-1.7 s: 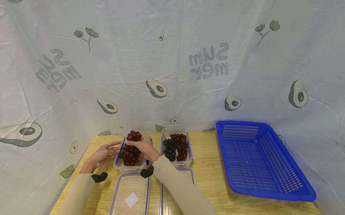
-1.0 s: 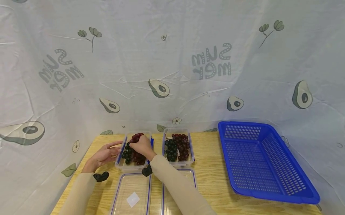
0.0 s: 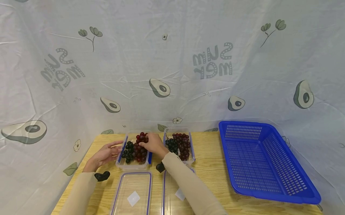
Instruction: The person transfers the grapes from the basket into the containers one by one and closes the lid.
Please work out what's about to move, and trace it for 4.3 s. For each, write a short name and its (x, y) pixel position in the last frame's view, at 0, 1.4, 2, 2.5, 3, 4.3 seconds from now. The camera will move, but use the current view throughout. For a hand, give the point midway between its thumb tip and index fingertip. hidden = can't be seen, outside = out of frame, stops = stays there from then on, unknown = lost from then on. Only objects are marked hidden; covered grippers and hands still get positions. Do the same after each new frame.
clear lid with blue rim: (133, 198) (133, 198) (131, 196) (130, 173) (138, 145) (136, 134)
left hand: (126, 146) (119, 194) (116, 192) (116, 165) (127, 142) (122, 131)
right hand: (145, 142) (151, 201) (151, 199) (152, 170) (158, 140) (155, 131)

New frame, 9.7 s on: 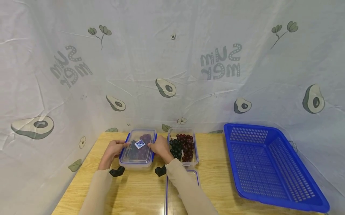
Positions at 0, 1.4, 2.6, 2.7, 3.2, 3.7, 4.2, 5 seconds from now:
clear lid with blue rim: (183, 195) (183, 195) (183, 195) (183, 195) (185, 199) (183, 179) (182, 145) (184, 139)
left hand: (130, 143) (131, 143) (167, 190) (168, 190) (171, 196) (167, 176) (167, 142) (172, 136)
right hand: (154, 145) (154, 146) (206, 188) (206, 190) (206, 203) (204, 177) (202, 140) (202, 135)

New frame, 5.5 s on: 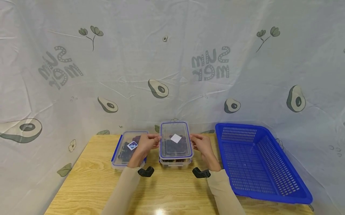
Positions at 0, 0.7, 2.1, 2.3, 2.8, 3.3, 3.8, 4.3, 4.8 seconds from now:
clear lid with blue rim: (176, 140) (178, 130) (175, 142) stops
left hand: (164, 137) (164, 132) (166, 141) (167, 142) (167, 144) stops
right hand: (194, 136) (198, 127) (190, 141) (190, 141) (190, 143) stops

